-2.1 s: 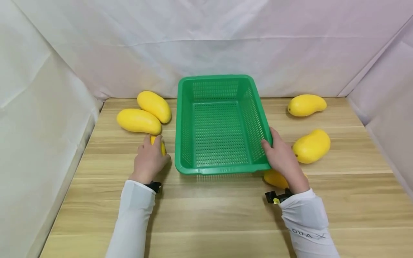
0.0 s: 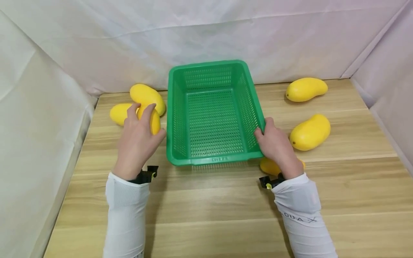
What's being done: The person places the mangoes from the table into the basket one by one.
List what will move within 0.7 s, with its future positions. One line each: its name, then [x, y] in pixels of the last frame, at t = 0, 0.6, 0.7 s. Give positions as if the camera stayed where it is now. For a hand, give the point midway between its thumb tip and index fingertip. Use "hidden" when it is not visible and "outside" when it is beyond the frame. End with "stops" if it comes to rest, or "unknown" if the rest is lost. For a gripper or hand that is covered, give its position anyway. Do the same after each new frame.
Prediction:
small orange-yellow mango: [150, 120] [171, 94] [176, 91]
left hand: [156, 116] [178, 90] [183, 89]

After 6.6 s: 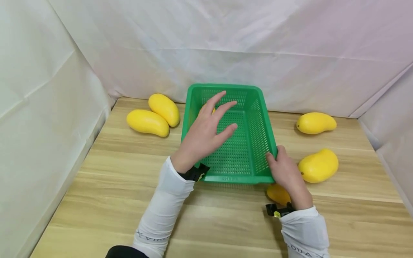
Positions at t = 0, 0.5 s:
left hand: [238, 114] [220, 109]

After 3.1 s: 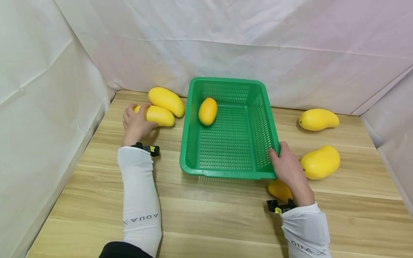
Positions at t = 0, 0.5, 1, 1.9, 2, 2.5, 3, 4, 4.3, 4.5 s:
large yellow mango: [154, 115] [158, 118] [160, 121] [161, 123] [160, 122] [161, 120] [162, 120] [169, 88] [181, 83] [189, 83]
left hand: [151, 114] [156, 115] [156, 116] [162, 118] [162, 118] [159, 114] [160, 115] [165, 86] [176, 83] [184, 83]

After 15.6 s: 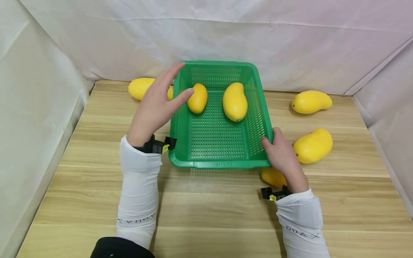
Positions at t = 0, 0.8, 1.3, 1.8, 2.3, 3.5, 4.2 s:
large yellow mango: [149, 89] [149, 89] [149, 89] [151, 89] [152, 90] [159, 103] [158, 105]
left hand: [188, 75] [155, 72] [159, 85] [160, 88] [158, 90] [163, 102] [162, 102]

